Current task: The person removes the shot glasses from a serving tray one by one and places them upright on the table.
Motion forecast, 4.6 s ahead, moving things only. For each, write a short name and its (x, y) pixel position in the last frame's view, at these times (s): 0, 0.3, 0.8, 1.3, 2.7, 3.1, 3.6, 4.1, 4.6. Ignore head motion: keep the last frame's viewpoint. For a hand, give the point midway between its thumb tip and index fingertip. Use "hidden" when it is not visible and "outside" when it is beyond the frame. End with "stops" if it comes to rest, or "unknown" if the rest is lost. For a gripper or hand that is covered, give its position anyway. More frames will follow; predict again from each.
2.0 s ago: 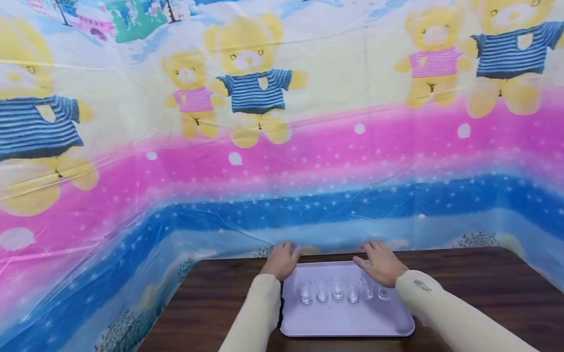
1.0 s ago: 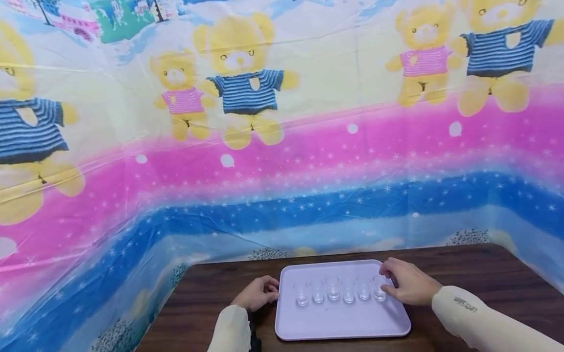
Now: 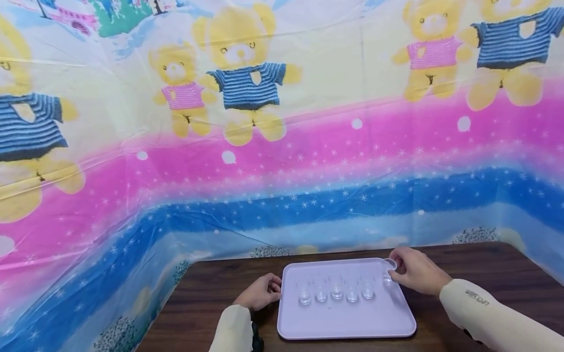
clear shot glass: (389, 271) (396, 258) stops
clear shot glass: (368, 287) (368, 287) (368, 287) (368, 287) (368, 288) (378, 271) (401, 264) (405, 268) (403, 268)
right hand: (379, 263) (386, 251) (389, 249) (387, 247) (355, 276) (364, 264) (385, 256) stops

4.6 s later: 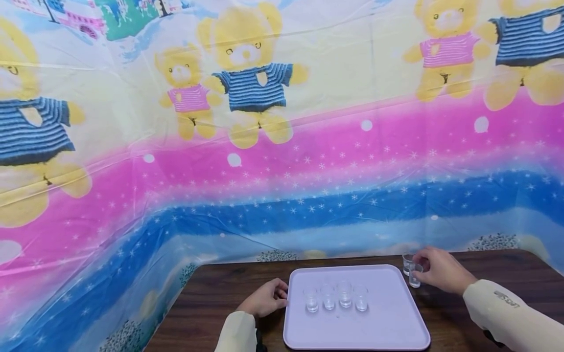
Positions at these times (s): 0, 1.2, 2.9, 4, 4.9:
clear shot glass: (361, 299) (361, 298) (419, 283) stops
right hand: (399, 264) (353, 284) (407, 271) (408, 273) (357, 278)

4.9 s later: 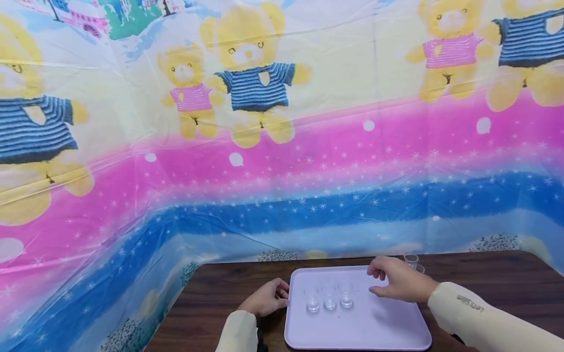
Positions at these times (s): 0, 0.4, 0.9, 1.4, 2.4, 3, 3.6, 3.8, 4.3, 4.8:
clear shot glass: (346, 295) (346, 295) (347, 295) (369, 287) (429, 297) (433, 301) stops
right hand: (359, 278) (339, 282) (338, 283) (360, 277) (417, 284) (420, 286) (382, 270) (368, 269) (334, 278) (316, 287)

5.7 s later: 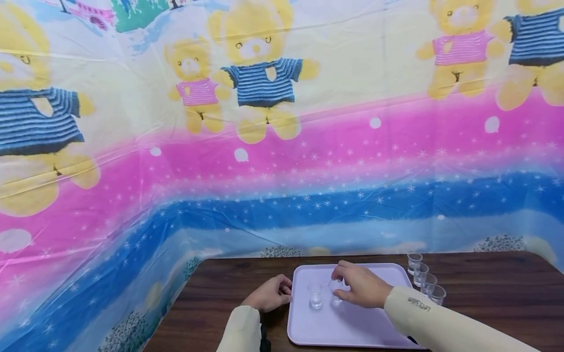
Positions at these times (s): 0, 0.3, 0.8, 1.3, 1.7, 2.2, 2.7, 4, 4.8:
clear shot glass: (337, 292) (348, 288) (382, 282) (416, 292) (435, 306) (446, 316) stops
right hand: (324, 282) (335, 279) (366, 273) (399, 281) (417, 291) (427, 300) (427, 296) (362, 279) (314, 282)

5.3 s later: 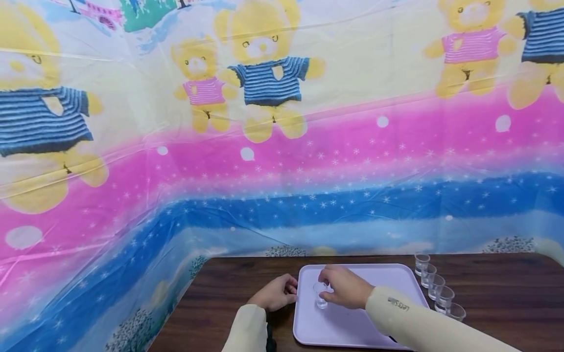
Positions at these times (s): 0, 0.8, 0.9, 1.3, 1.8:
clear shot glass: (322, 295) (355, 294) (364, 294) (399, 296) (437, 310)
right hand: (313, 283) (345, 284) (352, 284) (387, 284) (426, 299)

